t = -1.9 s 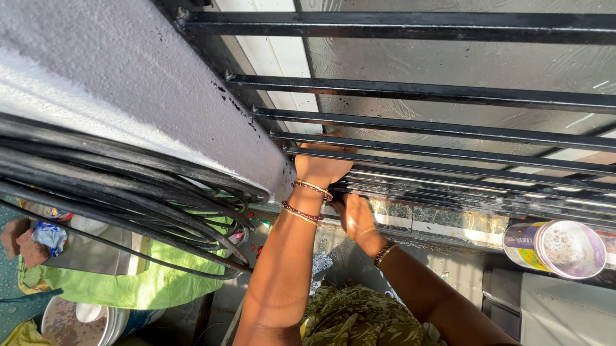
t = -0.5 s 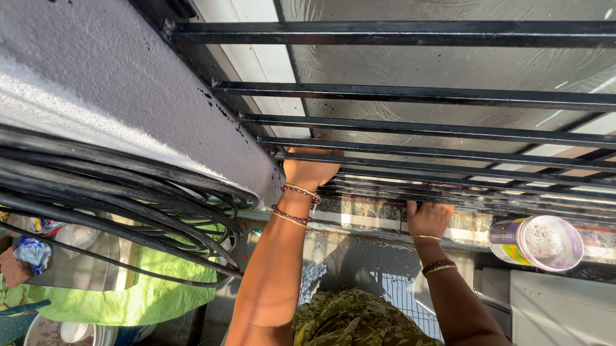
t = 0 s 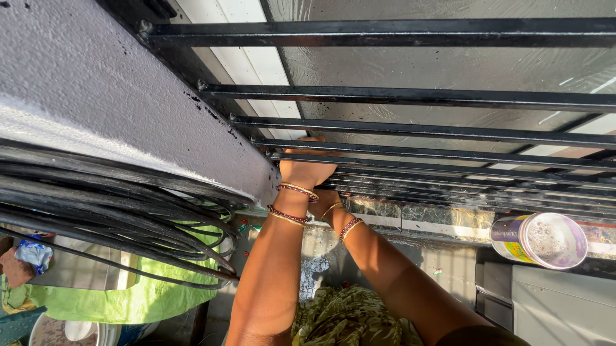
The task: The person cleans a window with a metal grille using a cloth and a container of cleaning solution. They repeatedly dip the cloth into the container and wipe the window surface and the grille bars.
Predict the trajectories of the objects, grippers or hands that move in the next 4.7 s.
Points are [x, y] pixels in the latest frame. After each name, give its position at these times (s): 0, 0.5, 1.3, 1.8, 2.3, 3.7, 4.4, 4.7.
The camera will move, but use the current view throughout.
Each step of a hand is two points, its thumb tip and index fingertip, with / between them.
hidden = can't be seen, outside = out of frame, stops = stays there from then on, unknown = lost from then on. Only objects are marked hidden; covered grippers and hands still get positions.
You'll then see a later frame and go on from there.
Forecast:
dark maroon cloth: [431, 193] [434, 191] [423, 194] [382, 181] hidden [421, 188] [415, 205] [389, 183]
left hand: [336, 150]/[323, 147] [338, 146]/[326, 148] [335, 156]/[331, 157] [335, 153]/[336, 151] [337, 152]/[329, 151] stops
right hand: [304, 192]/[306, 183] [411, 191]/[425, 185] [411, 189]/[417, 190] [354, 200]/[377, 207] [391, 185]/[395, 177] [408, 198]/[415, 200] [413, 219]/[413, 209] [361, 198]/[371, 180]

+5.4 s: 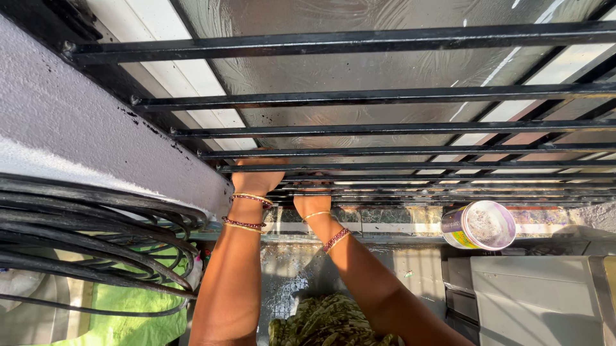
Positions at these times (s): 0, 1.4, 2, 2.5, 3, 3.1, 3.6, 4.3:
dark maroon cloth: [314, 183] [299, 180] [369, 213] [313, 217] [303, 217] [297, 214] [294, 209] [284, 206]
left hand: [279, 162]/[276, 164] [272, 154]/[266, 158] [276, 154]/[268, 158] [271, 154]/[265, 158] stops
right hand: [300, 189]/[301, 183] [286, 192]/[285, 178] [352, 227]/[357, 212] [313, 227]/[314, 215] [292, 201]/[297, 195] [287, 210]/[289, 201] [283, 214]/[288, 198] [273, 216]/[272, 208]

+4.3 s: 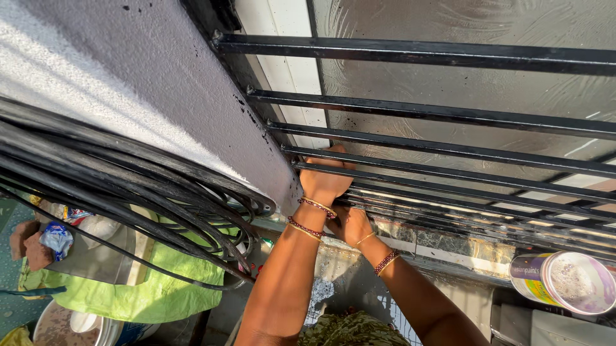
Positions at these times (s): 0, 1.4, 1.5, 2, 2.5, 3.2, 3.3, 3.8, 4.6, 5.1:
dark maroon cloth: [341, 210] [417, 209] [416, 208] [412, 204] [414, 239] [379, 185] [394, 188] [393, 200] [391, 218] [464, 206]
left hand: [349, 156]/[340, 157] [364, 173]/[357, 162] [369, 183]/[360, 163] [361, 178]/[359, 164] [362, 183]/[361, 160] [362, 186]/[356, 166] [361, 185]/[353, 165] [357, 184]/[352, 159] [357, 186]/[350, 161] [360, 193]/[351, 171]
right hand: [328, 218]/[329, 210] [404, 206]/[407, 203] [381, 208]/[382, 204] [397, 210]/[411, 197] [394, 254]/[398, 235] [362, 194]/[368, 187] [382, 193]/[387, 190] [341, 185]/[341, 175] [357, 194]/[359, 185] [447, 212]/[448, 211]

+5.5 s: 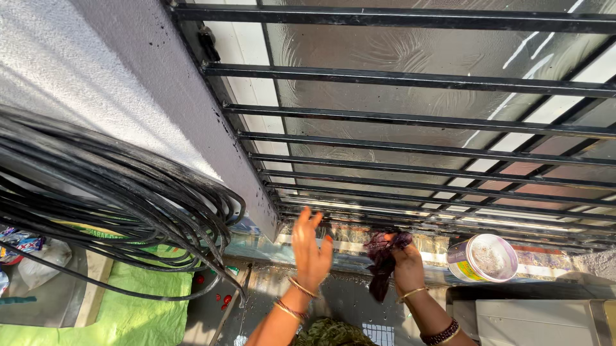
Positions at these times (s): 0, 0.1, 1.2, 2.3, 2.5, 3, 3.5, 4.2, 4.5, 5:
purple and white plastic tub: [483, 259] [483, 259] [483, 259] [483, 259] [483, 259] [483, 259] [483, 259] [461, 270] [418, 251] [476, 258]
dark maroon cloth: [383, 257] [377, 264] [524, 297] outside outside [602, 265] [595, 256] [576, 254] [613, 255] [585, 239]
left hand: [326, 234]/[317, 213] [346, 254]/[336, 231] [528, 301]/[520, 289] [528, 231]/[520, 223] [544, 225]/[535, 221] [532, 221]/[540, 204] [576, 279]/[578, 249] [466, 285]/[456, 276] [427, 268]/[415, 259] [525, 302]/[502, 277]
right hand: [395, 247]/[388, 240] [391, 252]/[386, 243] [507, 320]/[511, 302] outside outside [615, 277]/outside [596, 251]/[608, 250] [585, 259]/[586, 248] [614, 263]/[615, 250] [586, 236]/[590, 231]

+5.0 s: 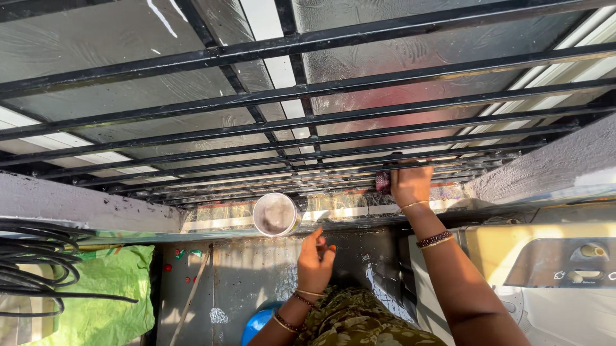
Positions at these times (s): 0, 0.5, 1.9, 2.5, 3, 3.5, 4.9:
dark maroon cloth: [391, 174] [402, 145] [329, 156] [329, 146] [434, 140] [384, 138] [334, 138]
left hand: [326, 244]/[313, 225] [295, 178]/[287, 173] [295, 147]/[288, 139] [289, 141]/[286, 136] [296, 147]/[286, 140] [290, 143]/[279, 142] [288, 147]/[277, 153]
right hand: [391, 172]/[395, 166] [401, 145]/[408, 139] [320, 143]/[325, 135] [333, 134]/[327, 133] [437, 116]/[444, 109] [390, 144]/[403, 127] [328, 151]/[328, 133]

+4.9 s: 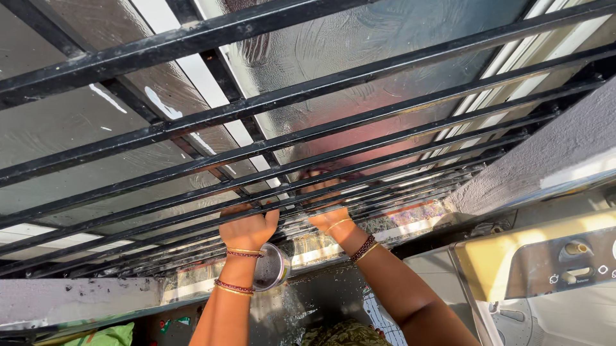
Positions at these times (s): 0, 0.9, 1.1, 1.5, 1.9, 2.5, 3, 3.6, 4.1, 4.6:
dark maroon cloth: [314, 180] [420, 151] [423, 153] [430, 146] [418, 163] [411, 194] [394, 195] hidden hidden hidden
left hand: [270, 202]/[260, 209] [266, 202]/[259, 212] [267, 201]/[258, 212] [267, 199]/[259, 204] [270, 203]/[261, 213] [268, 200]/[259, 212] [346, 261]/[346, 244] [369, 222]/[364, 210] [364, 227]/[358, 215] [359, 240]/[348, 228]
right hand: [310, 194]/[307, 177] [414, 147]/[436, 133] [420, 150]/[433, 145] [413, 150]/[426, 141] [406, 160]/[417, 152] [383, 224]/[395, 201] [382, 225]/[385, 215] [412, 196]/[399, 182] [410, 203]/[403, 193] [415, 210]/[408, 196]

